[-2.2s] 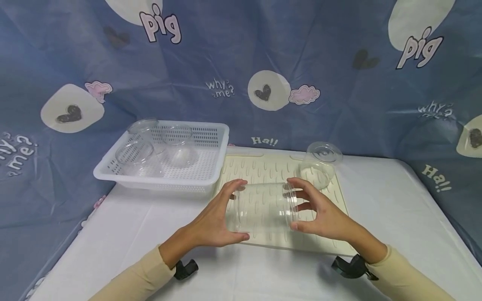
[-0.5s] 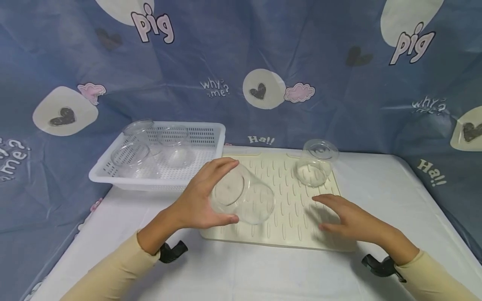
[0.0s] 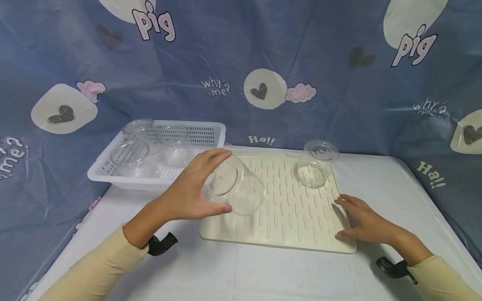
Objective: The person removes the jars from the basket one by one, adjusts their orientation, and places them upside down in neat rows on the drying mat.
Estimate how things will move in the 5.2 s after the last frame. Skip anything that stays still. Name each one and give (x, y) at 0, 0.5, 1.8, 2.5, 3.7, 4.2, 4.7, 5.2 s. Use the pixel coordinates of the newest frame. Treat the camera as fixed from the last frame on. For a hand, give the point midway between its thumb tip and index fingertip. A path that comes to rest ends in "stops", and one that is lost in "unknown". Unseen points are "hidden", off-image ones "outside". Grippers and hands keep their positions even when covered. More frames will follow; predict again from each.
clear plastic jar: (235, 184) (233, 176) (255, 159) (265, 159) (278, 161) stops
left hand: (226, 180) (227, 171) (254, 150) (268, 146) (280, 151) stops

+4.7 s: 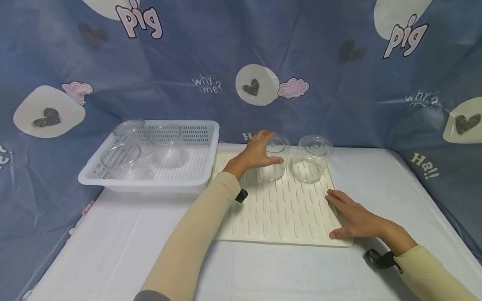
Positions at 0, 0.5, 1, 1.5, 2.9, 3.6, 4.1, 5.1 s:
clear plastic jar: (127, 163) (127, 163) (127, 163) (127, 163) (128, 162) (117, 156) (109, 145) (205, 192)
left hand: (275, 146) (272, 147) (239, 142) (167, 144) (113, 160) (100, 151) (96, 136) (202, 183)

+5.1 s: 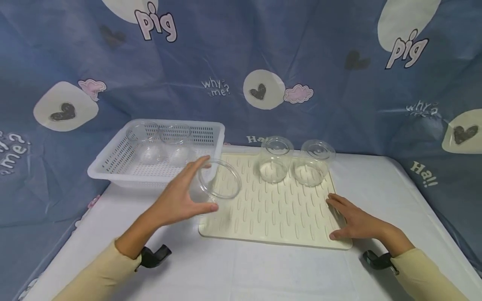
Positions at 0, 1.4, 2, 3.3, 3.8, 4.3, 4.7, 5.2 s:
clear plastic jar: (213, 187) (244, 207) (252, 216) (257, 199) (258, 196) (247, 195) (245, 196) (235, 182)
left hand: (210, 180) (245, 204) (254, 210) (231, 202) (231, 194) (235, 186) (239, 187) (232, 173)
right hand: (323, 218) (293, 208) (256, 213) (271, 199) (270, 199) (257, 205) (249, 208) (276, 206)

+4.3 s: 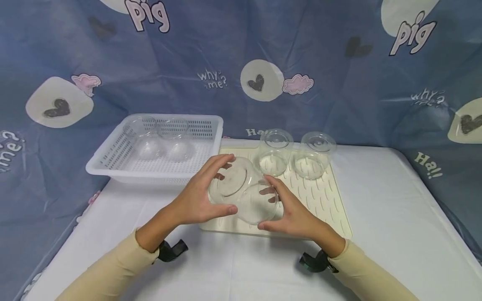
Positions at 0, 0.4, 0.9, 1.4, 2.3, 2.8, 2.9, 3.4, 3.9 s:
clear plastic jar: (244, 191) (242, 192) (231, 178) (237, 149) stops
left hand: (232, 182) (235, 183) (227, 168) (236, 135) (237, 135) stops
right hand: (255, 200) (247, 203) (275, 201) (322, 206) (326, 214) stops

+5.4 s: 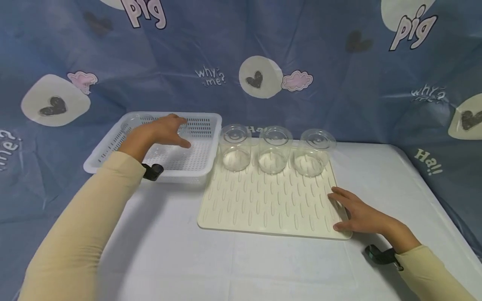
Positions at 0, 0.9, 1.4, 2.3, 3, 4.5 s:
clear plastic jar: (142, 135) (143, 138) (145, 137) (144, 138) (144, 138) (130, 114)
left hand: (185, 133) (135, 123) (131, 129) (128, 128) (130, 127) (114, 102)

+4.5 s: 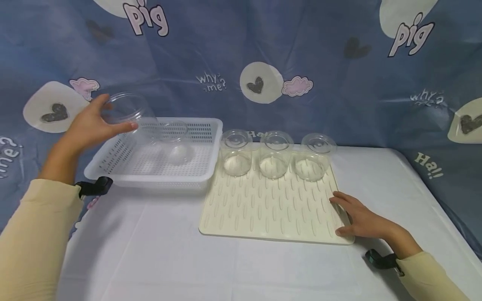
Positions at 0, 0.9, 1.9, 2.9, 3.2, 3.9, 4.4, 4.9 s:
clear plastic jar: (132, 120) (192, 151) (230, 180) (258, 211) (262, 217) (264, 222) (262, 218) (269, 220)
left hand: (116, 108) (178, 138) (220, 168) (260, 207) (266, 213) (265, 216) (252, 217) (241, 225)
right hand: (326, 216) (327, 216) (328, 216) (288, 202) (271, 210) (262, 221) (272, 217) (286, 215)

